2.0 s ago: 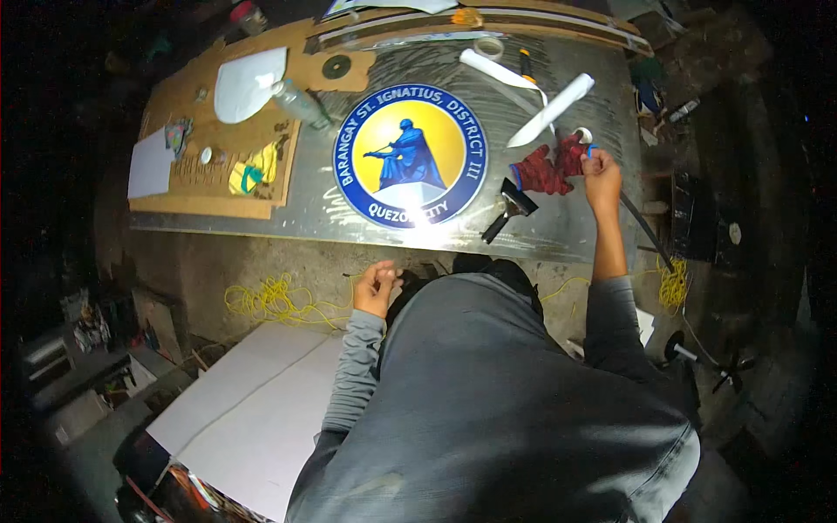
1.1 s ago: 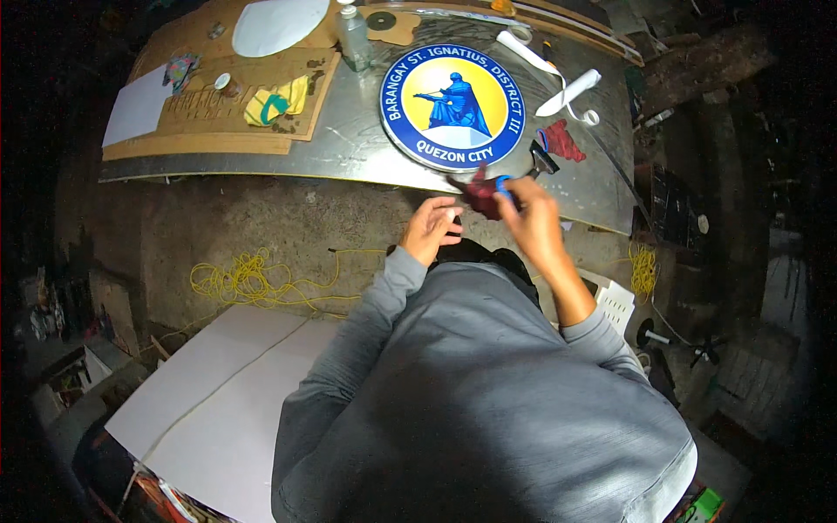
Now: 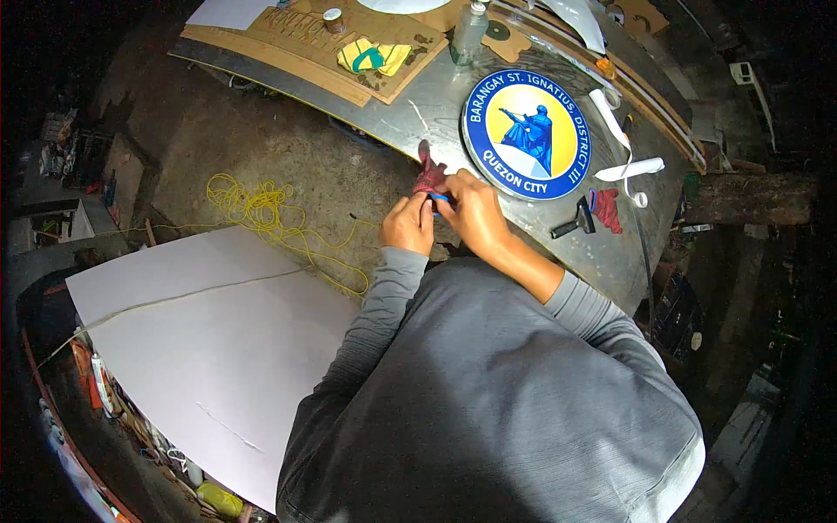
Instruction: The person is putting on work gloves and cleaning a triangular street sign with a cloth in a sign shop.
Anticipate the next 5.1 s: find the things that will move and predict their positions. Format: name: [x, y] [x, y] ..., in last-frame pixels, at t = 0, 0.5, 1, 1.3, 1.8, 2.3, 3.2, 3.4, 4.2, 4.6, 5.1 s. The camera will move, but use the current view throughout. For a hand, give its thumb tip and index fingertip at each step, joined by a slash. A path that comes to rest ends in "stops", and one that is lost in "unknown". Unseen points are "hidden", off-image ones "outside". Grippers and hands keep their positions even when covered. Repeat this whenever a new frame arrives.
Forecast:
red and black striped glove: [429, 177] [421, 159] [379, 162] [395, 184] [400, 171] [400, 174] [345, 186] [351, 186] [378, 173] [371, 173] [369, 209]
left hand: [426, 202]/[423, 195] [405, 181]/[418, 166] [325, 123]/[360, 84] [368, 158]/[399, 128] [416, 191]/[405, 184] [391, 204]/[411, 182] [299, 125]/[364, 85] [349, 127]/[379, 98] [422, 159]/[414, 129] [340, 162]/[380, 121] [371, 167]/[384, 119]
right hand: [444, 202]/[446, 192] [420, 223]/[428, 217] [397, 252]/[402, 243] [409, 256]/[412, 251] [409, 210]/[412, 193] [377, 248]/[372, 244] [367, 274]/[373, 265] [380, 271]/[379, 263] [399, 227]/[385, 210] [370, 244]/[361, 229] [367, 199]/[362, 167]

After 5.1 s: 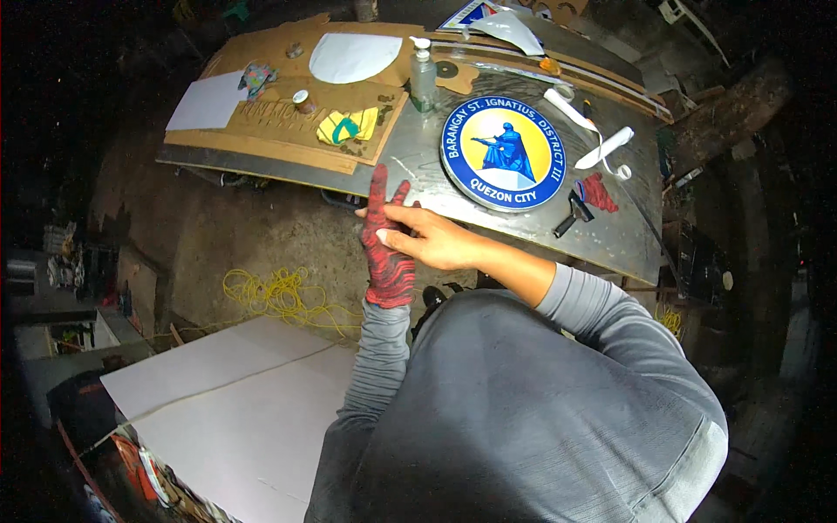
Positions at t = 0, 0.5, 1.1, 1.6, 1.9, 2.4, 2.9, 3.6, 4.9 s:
red and black striped glove: [386, 251] [342, 216] [379, 163] [370, 180] [343, 140] [371, 53] [427, 57] outside [415, 44]
pointed white backing sheet: [509, 30] [509, 30] [509, 30] [509, 30] [509, 30] [509, 30] [501, 27] outside [483, 51]
left hand: [377, 213]/[377, 173] [287, 192]/[310, 151] [371, 124]/[376, 117] [374, 150]/[380, 160] [352, 118]/[361, 125] [382, 39]/[390, 46] [437, 43]/[444, 49] outside [453, 61]/[463, 17]
right hand: [382, 242]/[370, 218] [392, 262]/[396, 246] [431, 199]/[431, 188] [497, 112]/[493, 108] [486, 76]/[482, 74] [504, 48]/[500, 48] [516, 43]/[512, 45] [511, 6]/[510, 4] [541, 58]/[541, 57]

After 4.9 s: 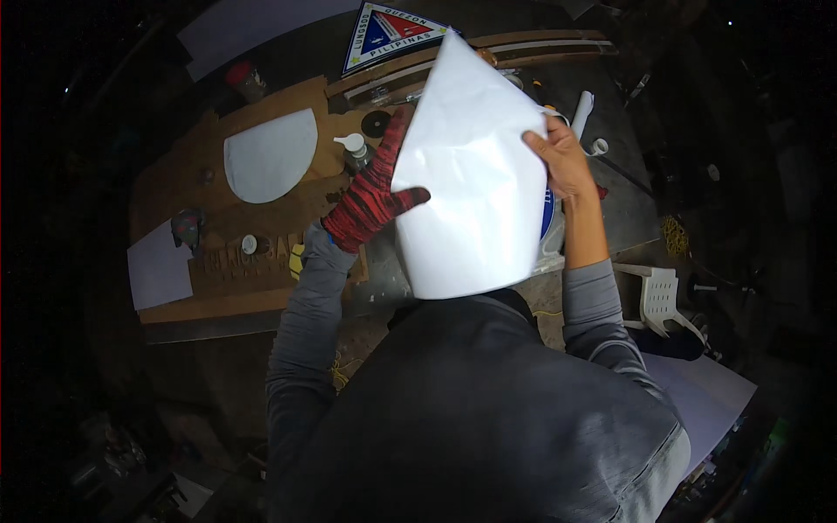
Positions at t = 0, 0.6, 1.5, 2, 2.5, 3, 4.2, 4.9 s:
red and black striped glove: [370, 199] [325, 198] [227, 194] [252, 212] [303, 108] [331, 79] [309, 53] [339, 64]
pointed white backing sheet: [468, 183] [449, 251] [352, 121] [266, 179] [197, 95] stops
triangular Lungsod Quezon sign: [388, 34] [388, 34] [388, 34] [388, 34] [392, 55] [388, 51] [382, 19] [437, 24]
left hand: [429, 200]/[408, 119] [370, 170]/[346, 149] [247, 151]/[240, 144] [259, 188]/[254, 188] [319, 93]/[312, 84] [346, 68]/[344, 63] [317, 30]/[321, 34] [358, 38]/[361, 44]
right hand: [526, 135]/[519, 122] [544, 289]/[534, 291] outside [418, 44]/[416, 47] [441, 26]/[450, 27] [433, 23]/[441, 29] outside/[444, 3] [514, 14]/[516, 28]

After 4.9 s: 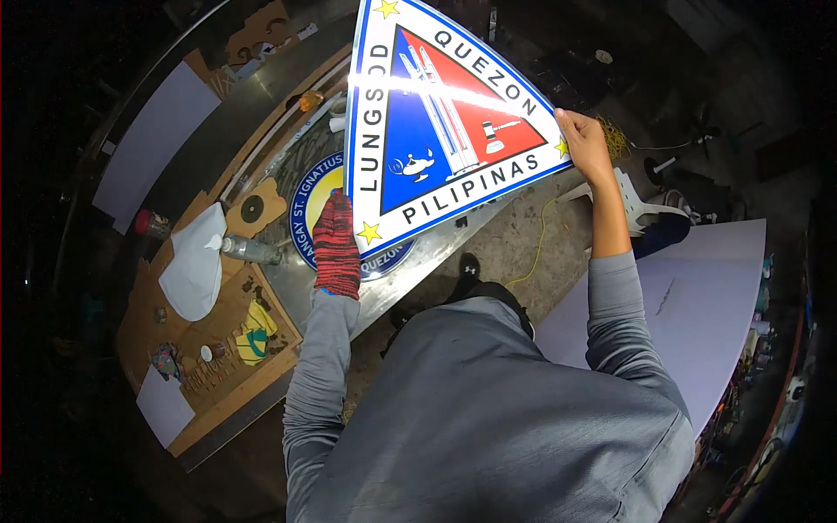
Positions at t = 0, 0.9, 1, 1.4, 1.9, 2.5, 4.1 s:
red and black striped glove: [336, 246] [381, 233] [382, 232] [392, 220] [367, 246] [298, 363] [426, 326]
triangular Lungsod Quezon sign: [439, 128] [443, 147] [442, 146] [443, 139] [414, 136] [428, 140] [428, 140]
yellow and green cloth: [255, 333] [255, 333] [255, 333] [255, 333] [255, 333] [255, 333] [471, 223]
left hand: [343, 197]/[343, 192] [383, 206]/[390, 203] [385, 204]/[391, 201] [393, 195]/[393, 195] [363, 223]/[353, 219] [275, 352]/[271, 350] [423, 285]/[402, 278]
right hand: [557, 112]/[553, 123] [526, 128]/[532, 135] [525, 127]/[531, 133] [515, 121]/[521, 125] [496, 108]/[498, 106] [422, 157]/[419, 152] [486, 242]/[451, 239]

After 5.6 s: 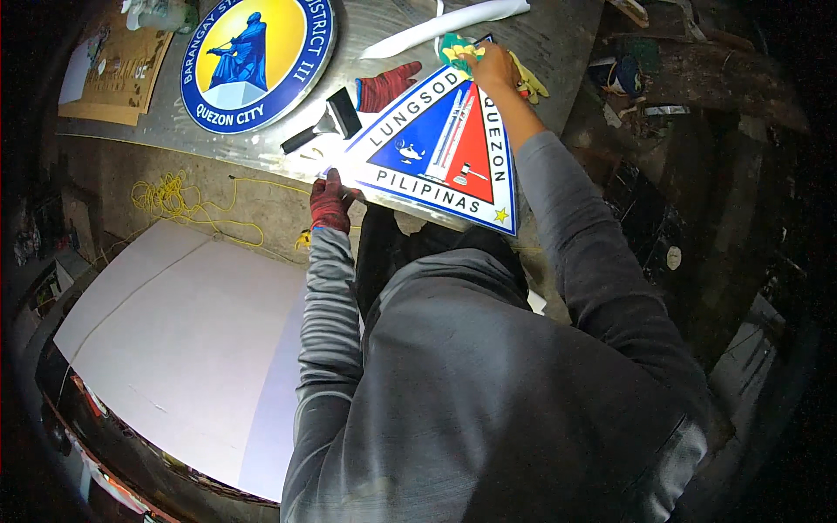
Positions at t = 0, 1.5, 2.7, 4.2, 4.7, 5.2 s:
red and black striped glove: [331, 204] [366, 184] [331, 202] [378, 209] [391, 204] [397, 200]
triangular Lungsod Quezon sign: [441, 146] [446, 148] [434, 133] [437, 129] [452, 127] [460, 120]
yellow and green cloth: [481, 63] [498, 99] [471, 182] [464, 126] [437, 100] [416, 95]
left hand: [332, 171]/[335, 181] [405, 209]/[391, 145] [327, 171]/[339, 165] [353, 182]/[382, 175] [364, 179]/[394, 168] [393, 165]/[405, 162]
right hand: [461, 56]/[478, 48] [495, 106]/[508, 95] [407, 194]/[422, 177] [439, 178]/[438, 161] [351, 164]/[355, 144] [320, 157]/[331, 133]

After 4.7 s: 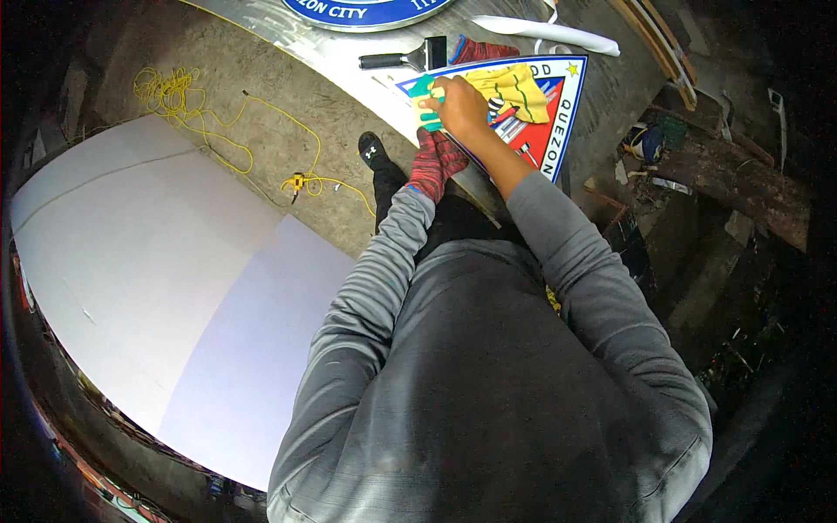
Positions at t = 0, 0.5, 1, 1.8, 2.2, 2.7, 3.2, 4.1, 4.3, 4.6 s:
red and black striped glove: [434, 163] [438, 163] [431, 166] [398, 137] [379, 113] [374, 126] [382, 118] [444, 178] [447, 180] [438, 178]
triangular Lungsod Quezon sign: [521, 118] [524, 115] [518, 117] [511, 122] [508, 123] [512, 121] [511, 124] [493, 117] [494, 118] [483, 115]
yellow and green cloth: [487, 94] [467, 82] [462, 80] [489, 102] [491, 104] [471, 88] [487, 105] [542, 174] [545, 181] [554, 194]
left hand: [420, 128]/[451, 131] [450, 129]/[460, 131] [449, 130]/[455, 132] [390, 99]/[412, 108] [382, 77]/[397, 95] [365, 91]/[393, 94] [395, 88]/[406, 107] [464, 153]/[462, 160] [478, 166]/[472, 166] [463, 156]/[460, 160]
right hand: [423, 106]/[434, 89] [394, 86]/[413, 70] [391, 75]/[412, 64] [442, 131]/[453, 116] [441, 131]/[451, 117] [405, 100]/[419, 87] [442, 134]/[452, 119] [515, 208]/[523, 193] [520, 213]/[529, 199] [539, 225]/[547, 210]

